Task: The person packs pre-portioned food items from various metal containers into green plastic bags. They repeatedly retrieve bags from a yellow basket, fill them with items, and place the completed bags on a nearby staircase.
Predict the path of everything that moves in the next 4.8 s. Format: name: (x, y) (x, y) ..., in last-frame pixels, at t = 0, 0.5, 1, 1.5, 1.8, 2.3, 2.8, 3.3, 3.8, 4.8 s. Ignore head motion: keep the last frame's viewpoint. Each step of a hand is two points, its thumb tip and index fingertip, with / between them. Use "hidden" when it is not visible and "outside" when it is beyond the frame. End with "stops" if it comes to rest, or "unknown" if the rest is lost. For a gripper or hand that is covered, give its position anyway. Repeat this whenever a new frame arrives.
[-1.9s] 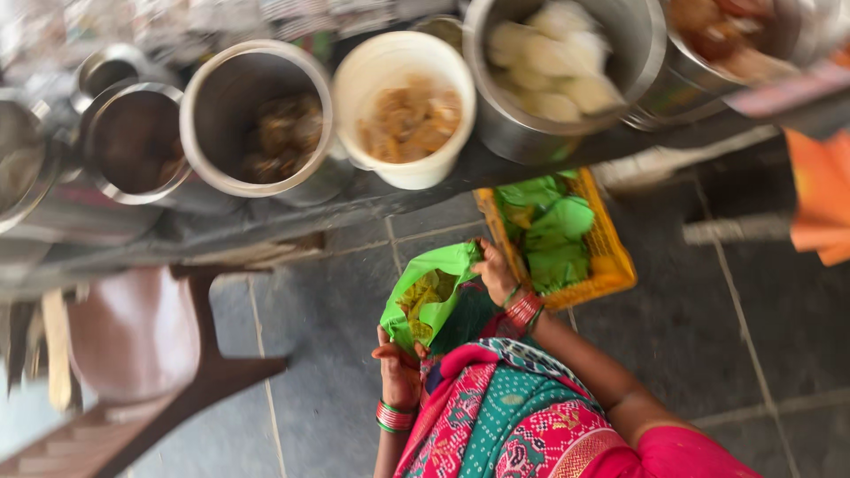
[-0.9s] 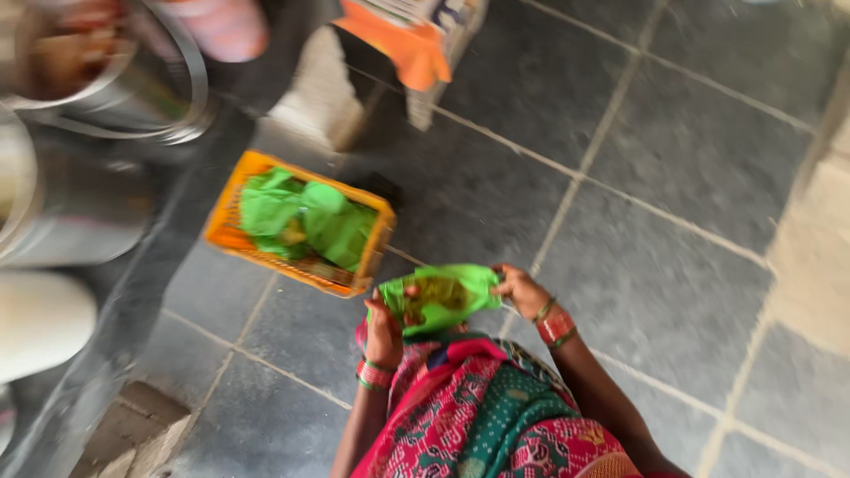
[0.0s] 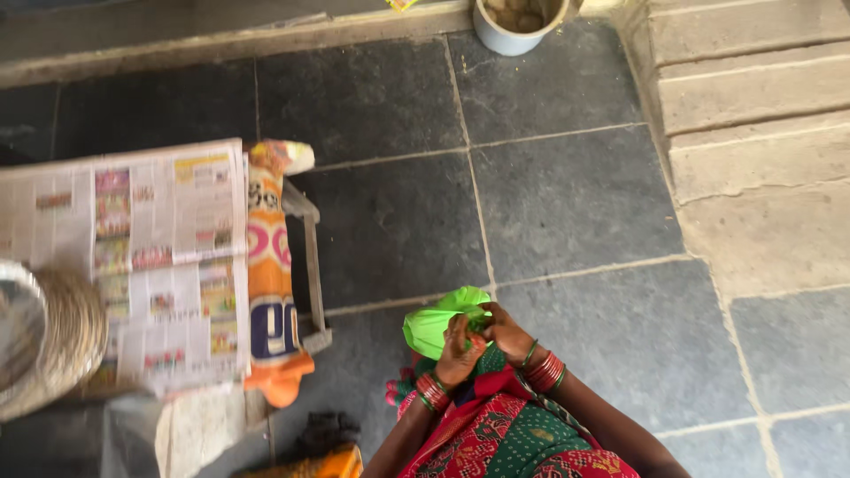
filled green plastic bag: (442, 323) (431, 175) (453, 72) outside outside outside outside outside outside hidden
left hand: (486, 341)/(470, 313) (452, 172)/(445, 171) (406, 96)/(401, 100) (388, 4)/(379, 7) (377, 8)/(370, 17) outside outside outside outside (406, 142)/(407, 156)
right hand: (482, 333)/(470, 310) (450, 180)/(441, 173) (453, 51)/(458, 49) outside outside outside outside outside outside (404, 6)/(406, 10)

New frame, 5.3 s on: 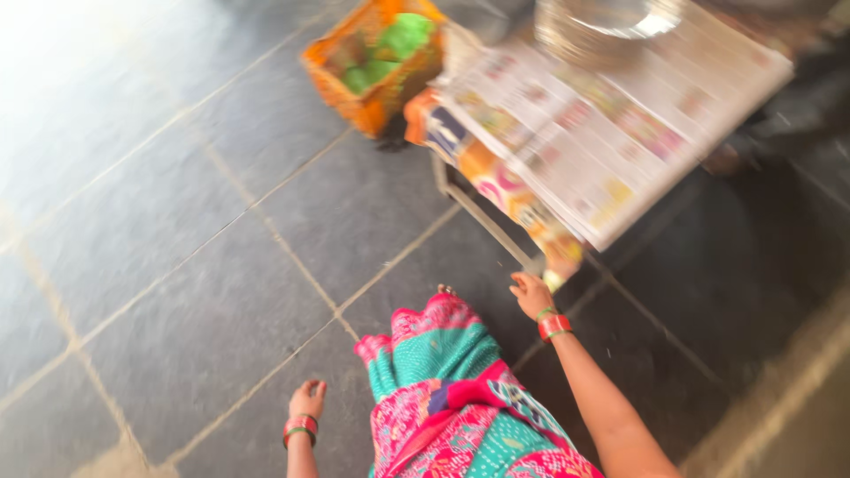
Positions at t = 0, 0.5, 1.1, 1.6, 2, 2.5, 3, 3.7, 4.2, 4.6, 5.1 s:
green plastic carry bag: hidden (366, 76) (366, 76) (366, 76) (375, 88) (356, 57) (323, 27) (317, 9) outside outside outside
left hand: (332, 371)/(322, 371) (342, 357)/(339, 368) (302, 211)/(298, 214) (370, 206)/(365, 208) (362, 186)/(353, 190) (350, 161)/(338, 161) (321, 54)/(325, 56) (293, 42)/(287, 51) (290, 45)/(270, 41) (298, 19)/(300, 27) outside/(256, 2)
right hand: (508, 284)/(510, 271) (374, 173)/(367, 161) (363, 97)/(367, 90) (360, 105)/(374, 95) (369, 107)/(375, 104) (375, 72)/(372, 71) (345, 40)/(345, 36) (353, 4)/outside outside outside (286, 37)/outside

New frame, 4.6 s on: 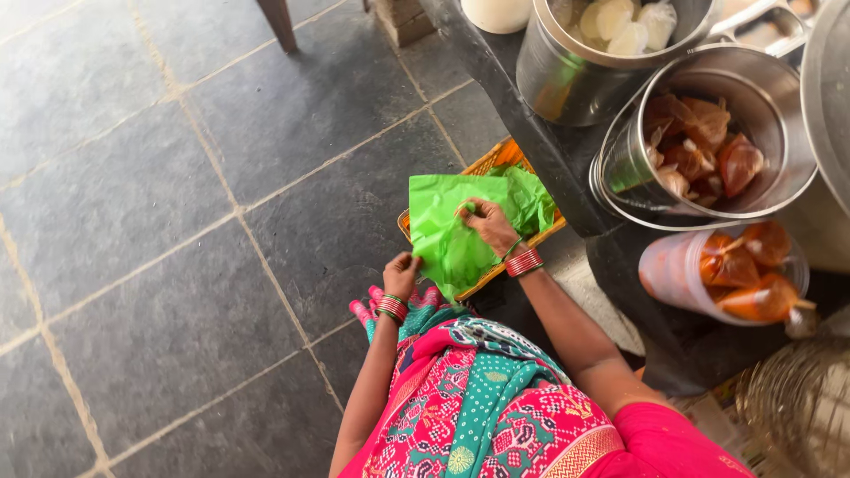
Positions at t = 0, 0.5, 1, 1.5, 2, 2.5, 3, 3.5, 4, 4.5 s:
green plastic carry bag: (454, 228) (395, 236) (350, 225) (365, 128) (382, 66) (409, 44) (423, 0) (433, 13) (416, 16) (425, 2)
handful of white food packets: hidden hidden hidden hidden hidden (643, 65) (450, 79) hidden hidden hidden
left hand: (425, 248)/(423, 250) (372, 224)/(380, 227) (329, 213)/(345, 211) (301, 109)/(319, 110) (355, 50)/(368, 61) (389, 41)/(401, 52) (416, 11)/(434, 24) outside/(425, 7) (396, 8)/(408, 19) outside/(416, 3)
right hand: (459, 211)/(459, 210) (404, 259)/(444, 217) (373, 243)/(400, 212) (442, 138)/(453, 115) (593, 95)/(639, 14) (596, 103)/(624, 50) (449, 93)/(464, 72) (496, 66)/(505, 61) (612, 110)/(625, 102) (594, 100)/(623, 94)

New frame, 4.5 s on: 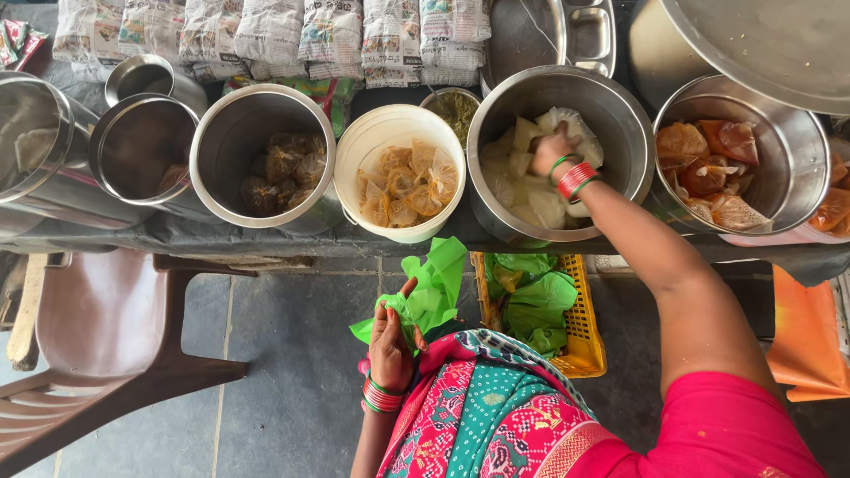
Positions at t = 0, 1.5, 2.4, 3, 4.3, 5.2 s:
handful of white food packets: (545, 135) (510, 229) hidden hidden hidden hidden
left hand: (388, 308)/(399, 293) (385, 298)/(394, 283) (377, 321)/(379, 310) (374, 325)/(373, 309) (378, 322)/(377, 305) (381, 329)/(380, 309)
right hand: (527, 172)/(532, 146) (522, 236)/(498, 210) (511, 157)/(523, 111) (526, 170)/(530, 127) (417, 324)/(406, 299) (552, 229)/(566, 203)

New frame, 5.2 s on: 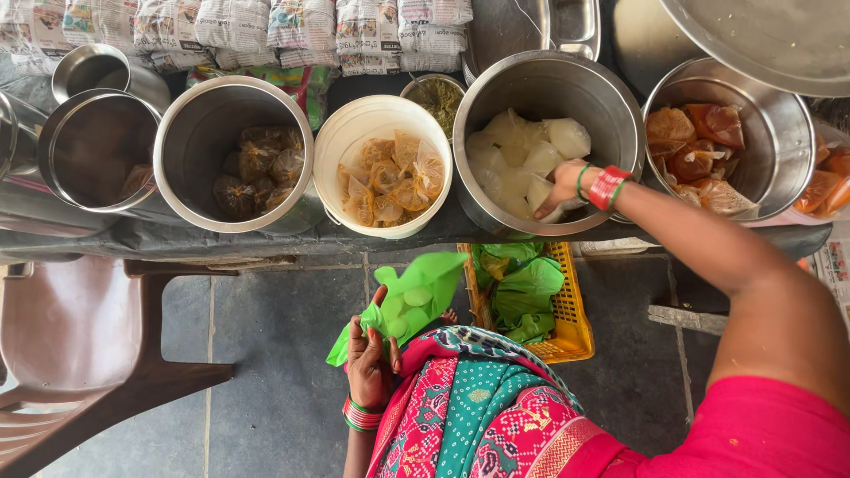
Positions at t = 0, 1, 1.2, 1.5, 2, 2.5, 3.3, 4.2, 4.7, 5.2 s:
green plastic carry bag: (409, 301) (396, 306) (399, 302) (409, 308) (402, 303) (400, 299) (380, 312) (398, 311) (394, 306) (376, 303)
handful of white food packets: hidden hidden hidden hidden hidden (492, 163) (455, 275) hidden hidden hidden
white food packet: hidden hidden hidden hidden hidden hidden hidden (544, 182) (517, 155) (419, 301)
left hand: (370, 329)/(367, 309) (382, 333)/(369, 311) (377, 336)/(364, 311) (376, 342)/(364, 319) (371, 341)/(357, 318) (368, 334)/(354, 312) (375, 326)/(362, 303) (371, 347)/(354, 323) (370, 348)/(352, 322) (370, 338)/(356, 310)
right hand: (537, 217)/(550, 190) (388, 324)/(380, 318) (403, 333)/(386, 311) (493, 186)/(490, 160) (486, 203)/(465, 161) (491, 205)/(471, 166) (467, 284)/(452, 248) (527, 198)/(515, 168) (528, 169)/(536, 140) (443, 304)/(414, 288)

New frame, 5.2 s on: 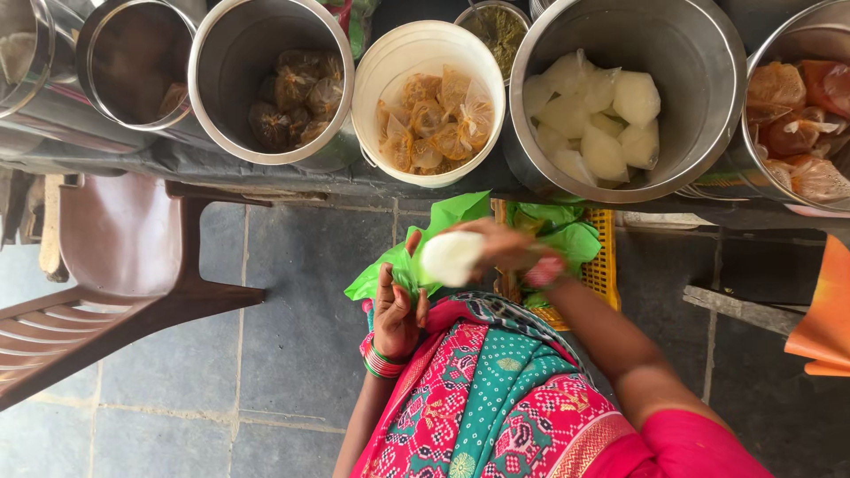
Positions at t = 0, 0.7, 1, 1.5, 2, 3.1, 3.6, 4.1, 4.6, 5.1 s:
green plastic carry bag: (409, 255) (432, 257) (422, 249) (425, 245) (426, 243) (434, 254) (424, 252) stops
handful of white food packets: hidden hidden hidden (548, 100) (570, 92) hidden hidden hidden hidden hidden
handful of white food packets: hidden hidden hidden hidden hidden hidden (559, 77) (554, 86) (556, 89) (615, 101)
left hand: (400, 289)/(389, 260) (391, 294)/(382, 267) (382, 292)/(375, 267) (381, 284)/(378, 259) (389, 286)/(382, 257) (379, 318)/(380, 265) (377, 309)/(381, 269) (377, 304)/(385, 263) (389, 306)/(383, 264) (391, 307)/(388, 259)
right hand: (476, 263)/(448, 243) (564, 158)/(555, 141) (573, 179)/(530, 158) (527, 129)/(537, 79) (572, 92)/(585, 84) (499, 213)/(481, 196) (538, 100)/(583, 41) (536, 113)/(575, 62) (543, 103)/(541, 60) (623, 118)/(620, 65)

